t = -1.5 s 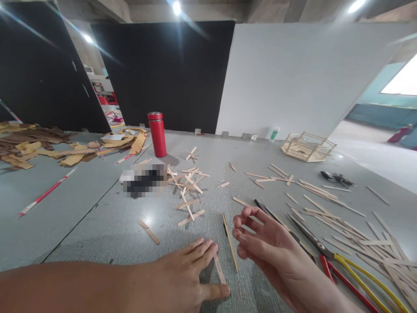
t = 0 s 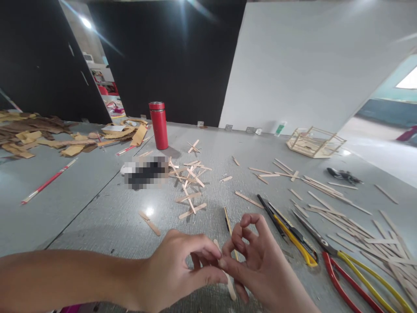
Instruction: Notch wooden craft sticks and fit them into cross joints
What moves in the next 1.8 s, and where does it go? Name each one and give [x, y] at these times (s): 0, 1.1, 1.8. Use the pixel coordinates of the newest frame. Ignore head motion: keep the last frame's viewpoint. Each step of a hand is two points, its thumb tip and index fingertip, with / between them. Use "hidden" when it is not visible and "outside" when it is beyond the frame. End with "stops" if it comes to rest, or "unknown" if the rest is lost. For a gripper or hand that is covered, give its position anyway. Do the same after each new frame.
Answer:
left hand: [226, 278]/[225, 269] [188, 238]/[223, 217] [210, 270]/[224, 267]
right hand: [215, 255]/[244, 229] [231, 232]/[228, 197] [252, 229]/[233, 235]

